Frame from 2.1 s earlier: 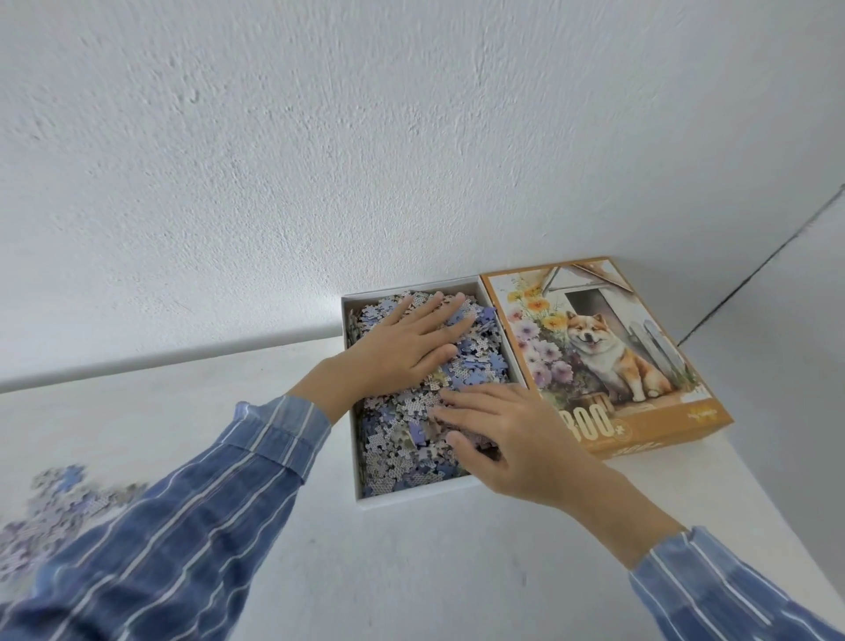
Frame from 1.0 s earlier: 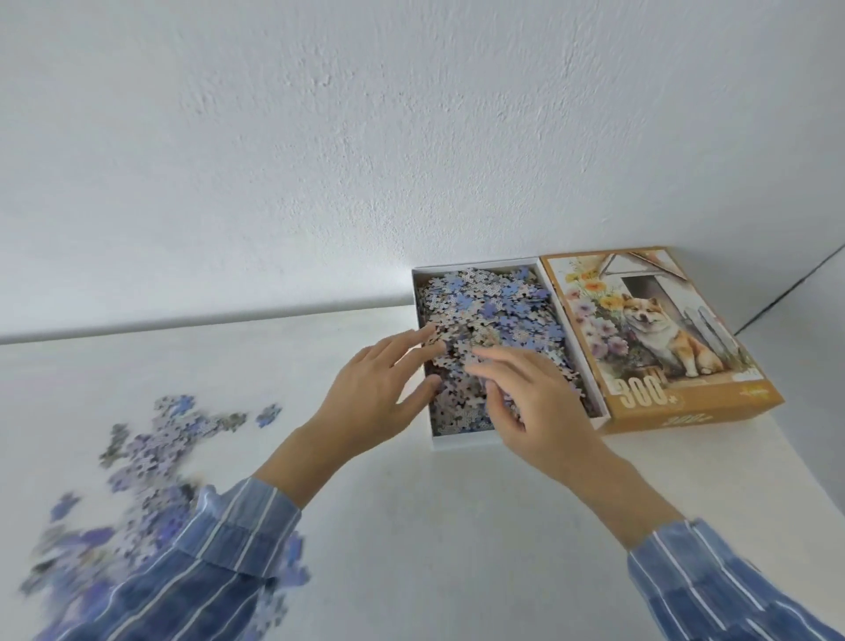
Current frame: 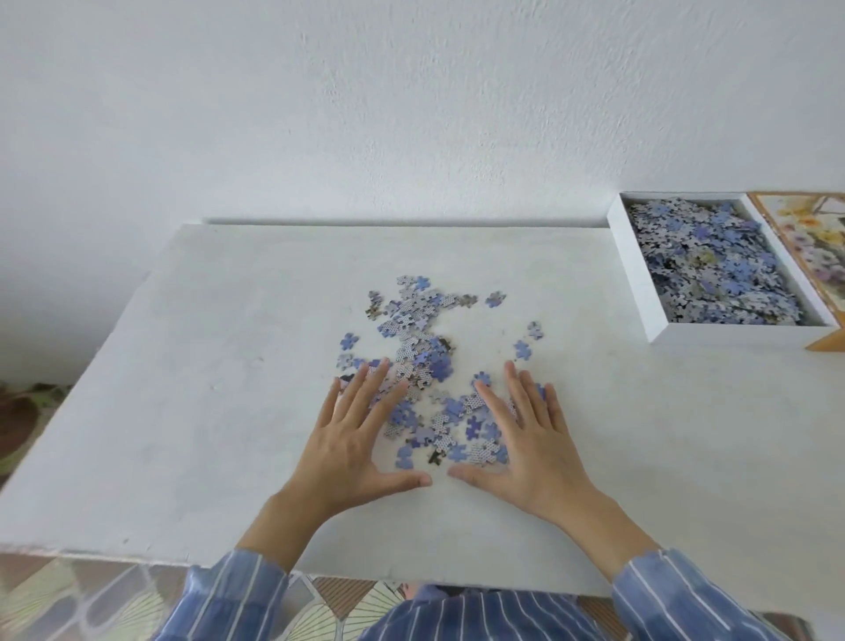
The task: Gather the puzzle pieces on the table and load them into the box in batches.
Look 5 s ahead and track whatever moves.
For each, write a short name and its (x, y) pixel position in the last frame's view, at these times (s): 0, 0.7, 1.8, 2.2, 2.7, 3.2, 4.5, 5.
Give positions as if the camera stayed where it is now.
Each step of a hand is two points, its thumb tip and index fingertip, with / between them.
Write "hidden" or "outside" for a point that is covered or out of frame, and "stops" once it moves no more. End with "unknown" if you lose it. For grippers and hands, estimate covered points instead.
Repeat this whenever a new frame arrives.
handful of puzzle pieces: hidden (402, 379) (404, 386) (410, 376) (506, 334) (688, 243) hidden hidden
handful of puzzle pieces: hidden (457, 442) (455, 442) (461, 428) (579, 372) (749, 289) hidden hidden
left hand: (429, 475)/(404, 378) (424, 423)/(431, 329) (421, 382)/(412, 371) (431, 371)/(414, 363) (531, 328)/(510, 320) (725, 234)/(689, 230) (721, 240)/(716, 209) (712, 265)/(690, 246)
right hand: (453, 468)/(482, 375) (427, 450)/(447, 388) (444, 423)/(452, 427) (444, 404)/(466, 426) (561, 345)/(585, 371) (733, 260)/(745, 287) (720, 272)/(734, 241) (763, 295)/(741, 284)

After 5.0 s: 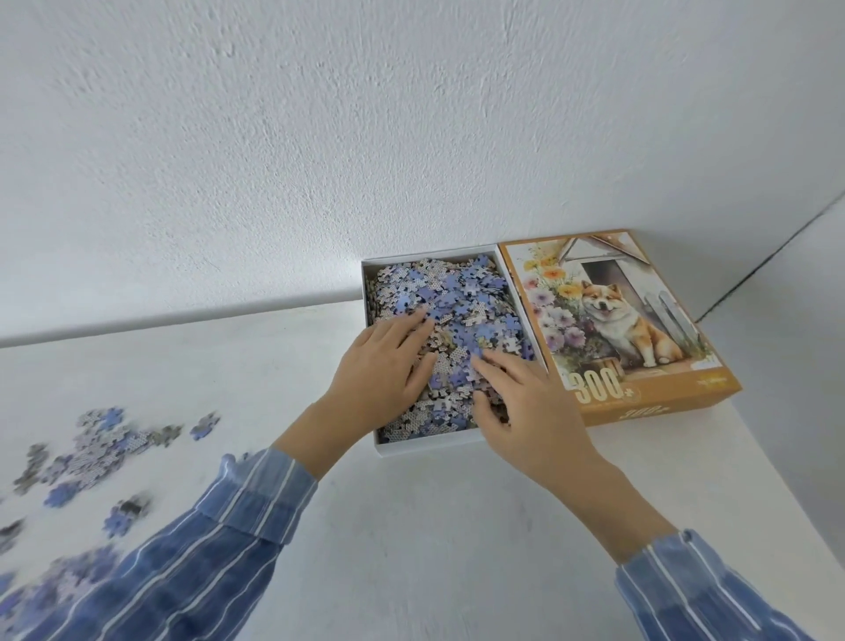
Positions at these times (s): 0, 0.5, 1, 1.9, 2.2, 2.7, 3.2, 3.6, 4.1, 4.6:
handful of puzzle pieces: hidden hidden hidden (28, 483) (32, 480) (25, 538) (24, 561) (54, 560) (71, 568) outside
handful of puzzle pieces: hidden hidden hidden hidden hidden hidden outside outside (146, 638) (135, 606)
left hand: (434, 353)/(428, 322) (383, 398)/(391, 360) (101, 634)/(111, 568) (15, 627)/outside (77, 549)/(55, 441) (45, 563)/(81, 471) (27, 635)/(43, 503) (90, 629)/(113, 476) (109, 584)/(144, 528) (49, 542)/(60, 533)
right hand: (479, 389)/(473, 366) (446, 426)/(431, 400) outside/(178, 617) (125, 545)/(165, 465) (86, 484)/(107, 430) (133, 482)/(164, 434) outside/(120, 551) outside/(130, 543) outside/(186, 540) outside/(131, 536)

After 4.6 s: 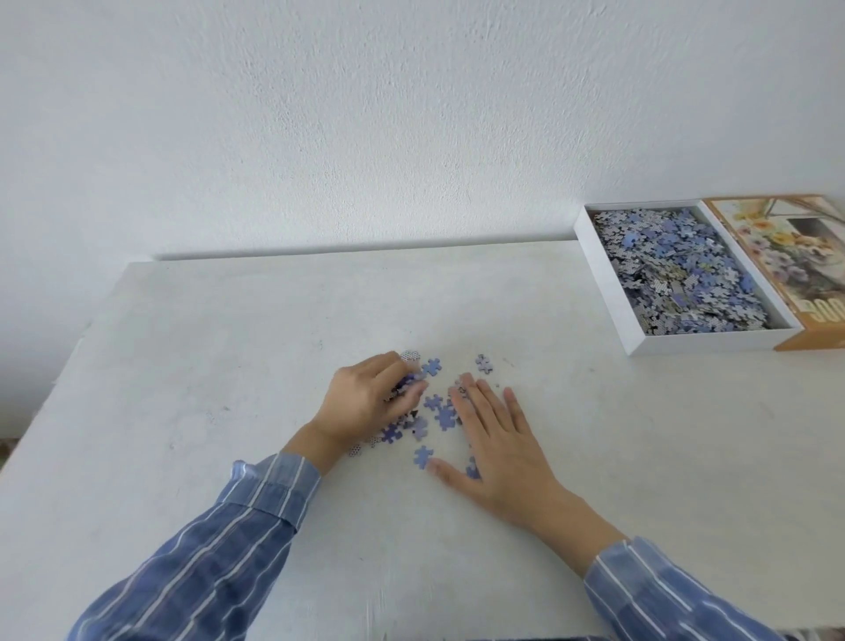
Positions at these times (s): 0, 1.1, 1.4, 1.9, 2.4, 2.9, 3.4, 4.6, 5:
handful of puzzle pieces: (404, 385) (350, 375) (400, 356) (612, 281) (709, 217) hidden hidden hidden hidden
handful of puzzle pieces: (473, 430) (410, 412) (482, 382) (682, 314) (720, 281) hidden hidden hidden hidden
left hand: (422, 371)/(412, 373) (367, 361)/(355, 376) (417, 348)/(395, 366) (623, 281)/(594, 292) (727, 220)/(697, 226) (696, 246)/(702, 232) (697, 241)/(699, 217) (497, 394)/(493, 367) (410, 485)/(347, 397)
right hand: (431, 458)/(454, 384) (399, 389)/(418, 406) (470, 357)/(491, 380) (668, 288)/(691, 315) (705, 257)/(719, 279) (738, 295)/(710, 289) (736, 261)/(707, 251) (549, 432)/(523, 409) (481, 423)/(479, 376)

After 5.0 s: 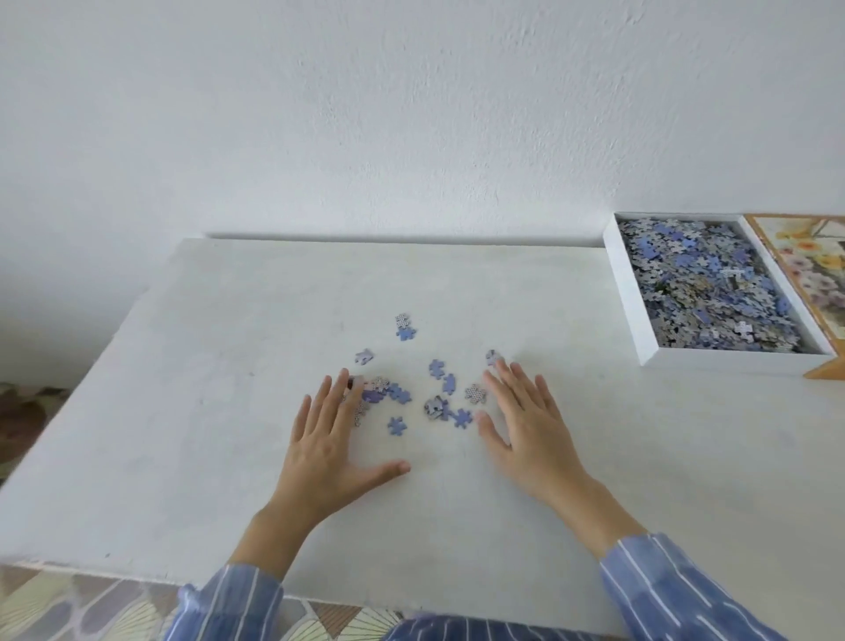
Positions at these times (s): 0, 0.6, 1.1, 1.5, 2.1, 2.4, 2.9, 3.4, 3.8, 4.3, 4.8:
small bunch of puzzle pieces: (376, 394) (404, 380) (397, 396) (406, 401) (406, 403) (408, 404) (411, 401) (356, 403) (364, 420) (360, 420) (381, 409)
small bunch of puzzle pieces: (465, 399) (453, 400) (438, 405) (433, 408) (439, 413) (448, 415) (475, 400) (473, 413) (501, 412) (466, 399) (498, 445)
left hand: (406, 461)/(358, 374) (426, 374)/(413, 322) (418, 435)/(429, 365) (411, 411)/(418, 393) (412, 409)/(419, 391) (411, 408)/(419, 393) (413, 403)/(426, 388) (383, 393)/(384, 399) (387, 426)/(377, 420) (371, 429)/(361, 416) (374, 400)/(389, 388)
right hand: (481, 413)/(486, 370) (454, 407)/(450, 368) (429, 419)/(428, 378) (437, 416)/(433, 400) (441, 416)/(438, 404) (448, 405)/(444, 397) (484, 386)/(464, 378) (446, 419)/(454, 407) (483, 385)/(480, 388) (444, 399)/(451, 391) (498, 430)/(480, 447)

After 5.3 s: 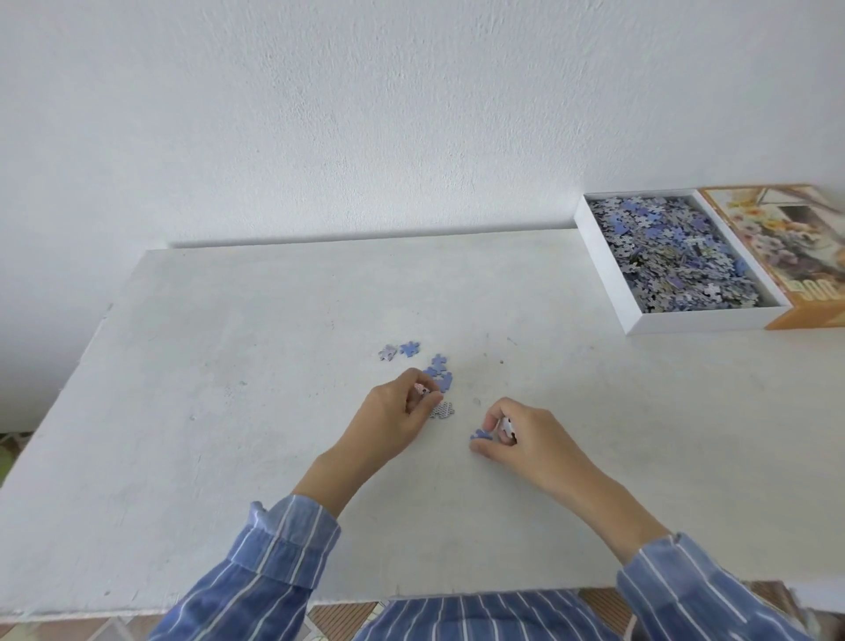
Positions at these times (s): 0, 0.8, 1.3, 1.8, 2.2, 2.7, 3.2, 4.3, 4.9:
small bunch of puzzle pieces: (421, 391) (385, 395) (389, 381) (409, 396) (395, 382) (401, 389) (347, 355) (368, 351) (327, 346)
small bunch of puzzle pieces: (503, 428) (467, 378) (493, 380) (455, 362) (499, 369) (470, 363) (463, 380) (427, 345) (455, 361)
left hand: (436, 392)/(430, 397) (386, 364)/(397, 374) (424, 365)/(415, 379) (432, 393)/(415, 391) (409, 371)/(410, 372) (418, 382)/(407, 385) (346, 323)/(352, 336) (386, 347)/(374, 345) (330, 338)/(336, 336)
right hand: (473, 440)/(488, 436) (435, 386)/(450, 375) (482, 371)/(463, 369) (434, 364)/(432, 348) (462, 341)/(469, 342) (436, 360)/(439, 366) (439, 363)/(443, 363) (408, 355)/(417, 349) (440, 348)/(417, 347)

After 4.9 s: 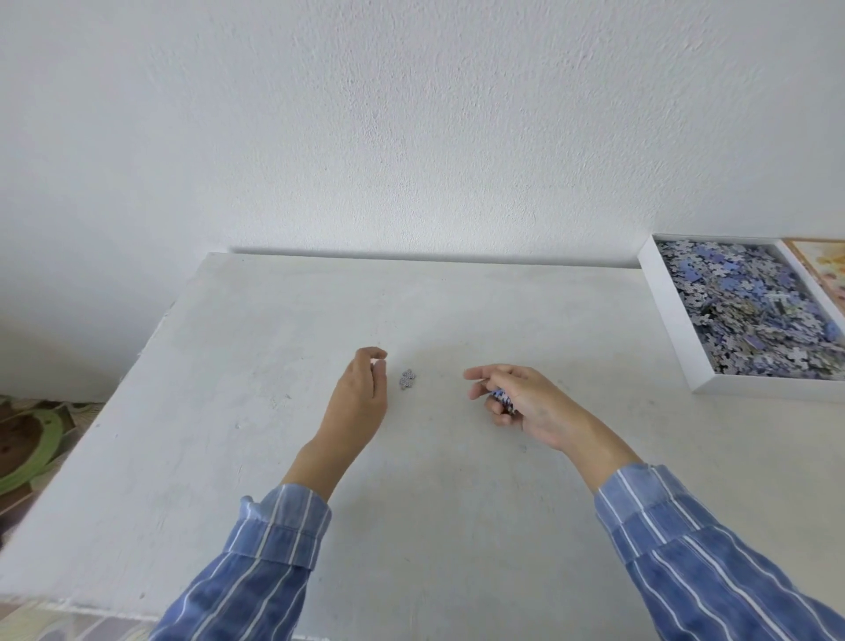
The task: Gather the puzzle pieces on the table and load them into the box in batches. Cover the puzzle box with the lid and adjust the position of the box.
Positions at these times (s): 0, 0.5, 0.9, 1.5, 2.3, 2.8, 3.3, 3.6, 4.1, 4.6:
small bunch of puzzle pieces: (374, 370) (408, 380) (579, 357) (775, 269) hidden hidden hidden hidden hidden hidden
small bunch of puzzle pieces: (503, 400) (540, 410) (678, 390) (819, 317) hidden hidden hidden hidden hidden hidden
open white puzzle box: (753, 313) (753, 313) (753, 313) (753, 313) (753, 313) (753, 313) (753, 313) (763, 315) (782, 325) (803, 328)
left hand: (378, 362)/(383, 360) (422, 372)/(409, 374) (589, 343)/(589, 360) (788, 257)/(788, 275) (755, 281)/(744, 259) (768, 283)/(751, 260) (797, 348)/(763, 328) (797, 381)/(755, 381) (806, 394)/(766, 392) outside
right hand: (488, 385)/(464, 381) (521, 365)/(512, 397) (659, 344)/(677, 394) (826, 308)/(799, 319) (793, 285)/(775, 273) (786, 283)/(764, 259) (824, 366)/(798, 345) (819, 388)/(825, 388) outside/(829, 395) outside

